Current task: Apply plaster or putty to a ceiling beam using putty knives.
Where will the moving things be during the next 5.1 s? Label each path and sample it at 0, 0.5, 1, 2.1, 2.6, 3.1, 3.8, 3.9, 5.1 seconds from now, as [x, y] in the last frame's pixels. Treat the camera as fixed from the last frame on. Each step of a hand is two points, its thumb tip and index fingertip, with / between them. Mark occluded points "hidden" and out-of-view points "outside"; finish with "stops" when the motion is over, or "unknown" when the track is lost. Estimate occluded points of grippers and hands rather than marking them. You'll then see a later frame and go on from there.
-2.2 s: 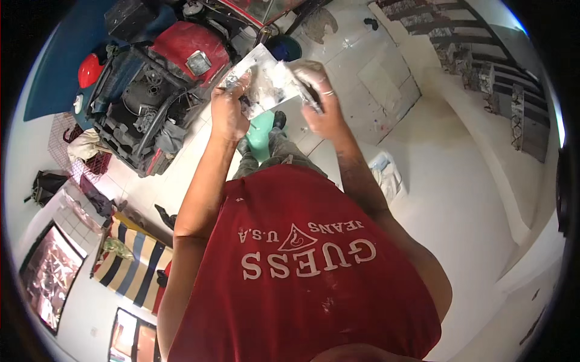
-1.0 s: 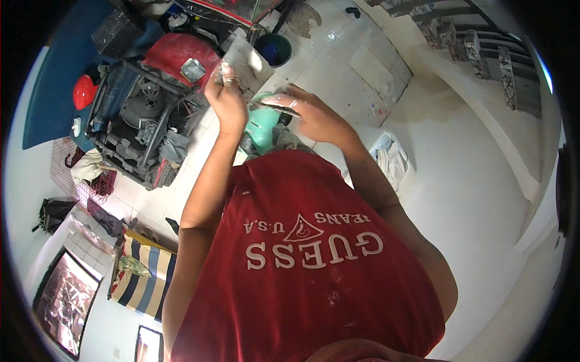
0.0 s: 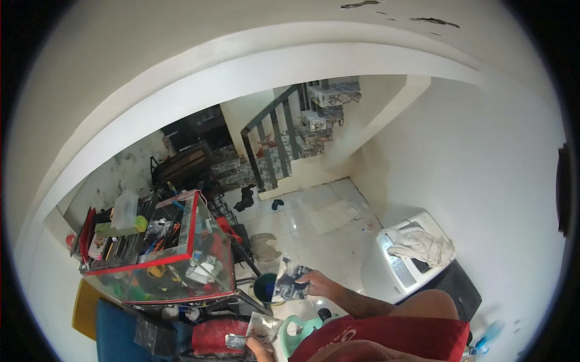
silver putty blade with white plaster: [264, 328] [259, 336] [254, 358] [234, 323] [238, 312] [237, 325] [241, 347] [241, 348] [233, 313]
dark plaster-streaked putty blade: [293, 279] [252, 96] [234, 42] [242, 265] [270, 297] [249, 132] [235, 36] [235, 35] [250, 275]
left hand: [251, 328]/[253, 323] [249, 339]/[251, 334] [242, 360]/[245, 352] [225, 330]/[225, 322] [229, 315]/[229, 306] [231, 333]/[231, 320] [233, 354]/[234, 345] [233, 355]/[234, 346] [225, 320]/[224, 312]
right hand: [301, 283]/[292, 276] [255, 102]/[256, 94] [237, 39]/[259, 23] [254, 274]/[243, 248] [282, 295]/[260, 295] [253, 147]/[260, 114] [226, 38]/[254, 23] [225, 38]/[256, 21] [266, 285]/[249, 260]

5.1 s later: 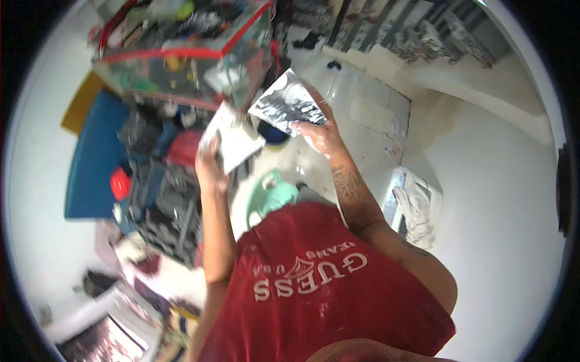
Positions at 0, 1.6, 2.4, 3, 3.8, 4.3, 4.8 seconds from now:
silver putty blade with white plaster: [232, 137] [247, 151] [254, 155] [248, 166] [252, 164] [249, 171] [250, 167]
dark plaster-streaked putty blade: [287, 103] [324, 131] hidden hidden hidden hidden hidden
left hand: [218, 140]/[222, 129] [234, 147]/[244, 141] [242, 154]/[254, 145] [239, 163]/[247, 157] [251, 175]/[250, 166] [251, 183]/[248, 175] [249, 179]/[248, 169]
right hand: [297, 128]/[298, 87] [335, 143]/[331, 137] unknown

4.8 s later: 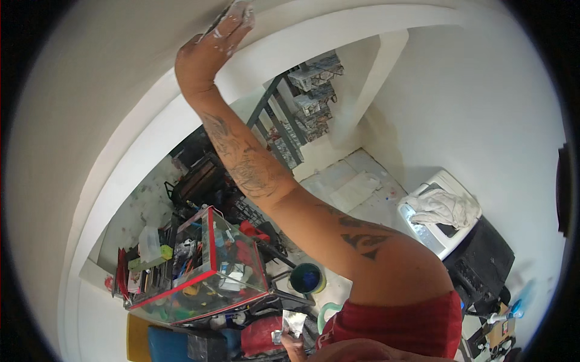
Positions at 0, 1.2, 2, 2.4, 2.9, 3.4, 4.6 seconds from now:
silver putty blade with white plaster: [294, 323] [255, 307] [260, 295] [271, 290] [266, 303] [277, 309] [265, 280]
dark plaster-streaked putty blade: [217, 22] [269, 241] [282, 277] [284, 117] [257, 15] [262, 6] [302, 269]
left hand: [300, 330]/[294, 326] [244, 312]/[246, 302] [251, 299]/[253, 290] [262, 296]/[262, 282] [259, 308]/[259, 296] [268, 314]/[268, 302] [258, 284]/[258, 281]
right hand: [206, 28]/outside [283, 256]/[275, 224] [300, 280]/[285, 274] [282, 139]/[302, 104] [254, 30]/[259, 20] [278, 3]/outside [320, 269]/[296, 268]

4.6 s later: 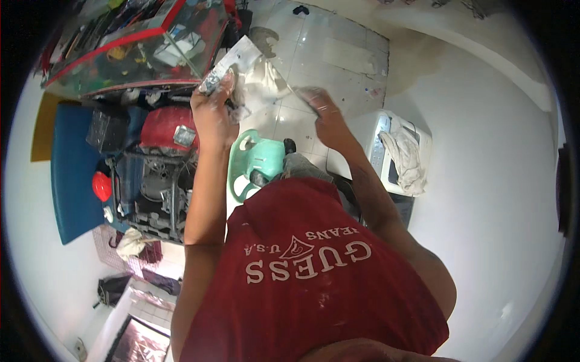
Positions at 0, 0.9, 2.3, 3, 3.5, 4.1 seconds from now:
silver putty blade with white plaster: [246, 77] [227, 106] [218, 116] [222, 121] [225, 129] [219, 141]
left hand: [230, 78]/[231, 72] [210, 105]/[216, 94] [214, 124]/[211, 113] [212, 122]/[217, 113] [210, 132]/[220, 125] [208, 144]/[214, 131]

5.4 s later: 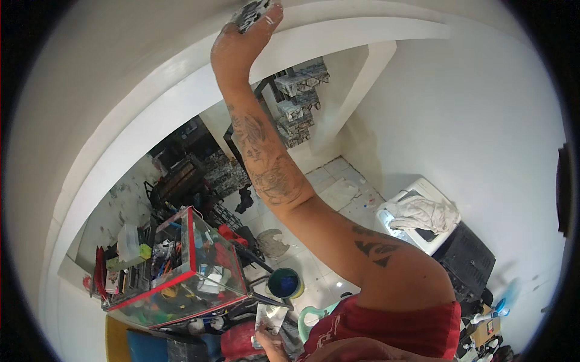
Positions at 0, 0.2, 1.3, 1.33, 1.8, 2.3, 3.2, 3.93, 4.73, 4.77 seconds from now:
silver putty blade with white plaster: [271, 318] [273, 318] [238, 309] [238, 310] [238, 316] [252, 315] [255, 311] [260, 319] [265, 327] [264, 327]
dark plaster-streaked putty blade: [253, 14] [214, 34] [272, 285] [270, 287] [277, 316] [257, 152] [237, 25] [233, 34] [239, 23] [239, 22]
left hand: [267, 323]/[267, 317] [264, 321]/[266, 314] [232, 311]/[232, 308] [233, 312]/[233, 309] [233, 318]/[232, 315] [243, 319]/[246, 310] [248, 313]/[249, 306] [252, 320]/[254, 314] [257, 329]/[259, 322] [257, 329]/[259, 322]
right hand: [236, 18]/[273, 0] [206, 47]/[240, 6] [289, 284]/[263, 286] [286, 286]/[261, 288] [287, 313]/[268, 317] [268, 171]/[265, 159] [237, 18]/[275, 4] [256, 25]/[251, 20] [249, 14]/[276, 1] [249, 13]/[277, 2]

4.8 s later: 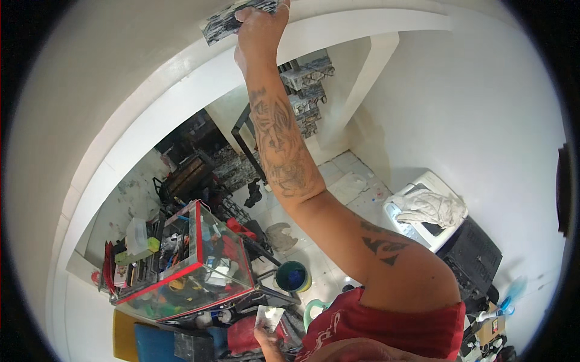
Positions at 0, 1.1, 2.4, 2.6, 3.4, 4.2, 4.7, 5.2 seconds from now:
silver putty blade with white plaster: [268, 319] [254, 285] [289, 309] [293, 317] [258, 318] [252, 318] [252, 324] [268, 309]
dark plaster-streaked putty blade: [236, 20] [274, 226] [289, 302] [294, 312] [270, 304] [272, 317] [264, 264] [262, 55]
left hand: [261, 321]/[263, 314] [244, 291]/[240, 282] [279, 306]/[279, 310] [282, 320]/[280, 322] [253, 319]/[253, 314] [250, 319]/[258, 322] [246, 329]/[245, 327] [259, 311]/[261, 311]
right hand: [244, 11]/outside [283, 234]/[278, 201] [300, 300]/[285, 302] [305, 308]/[289, 312] [276, 304]/[257, 305] [282, 311]/[263, 315] [282, 265]/[275, 263] [268, 76]/[264, 66]

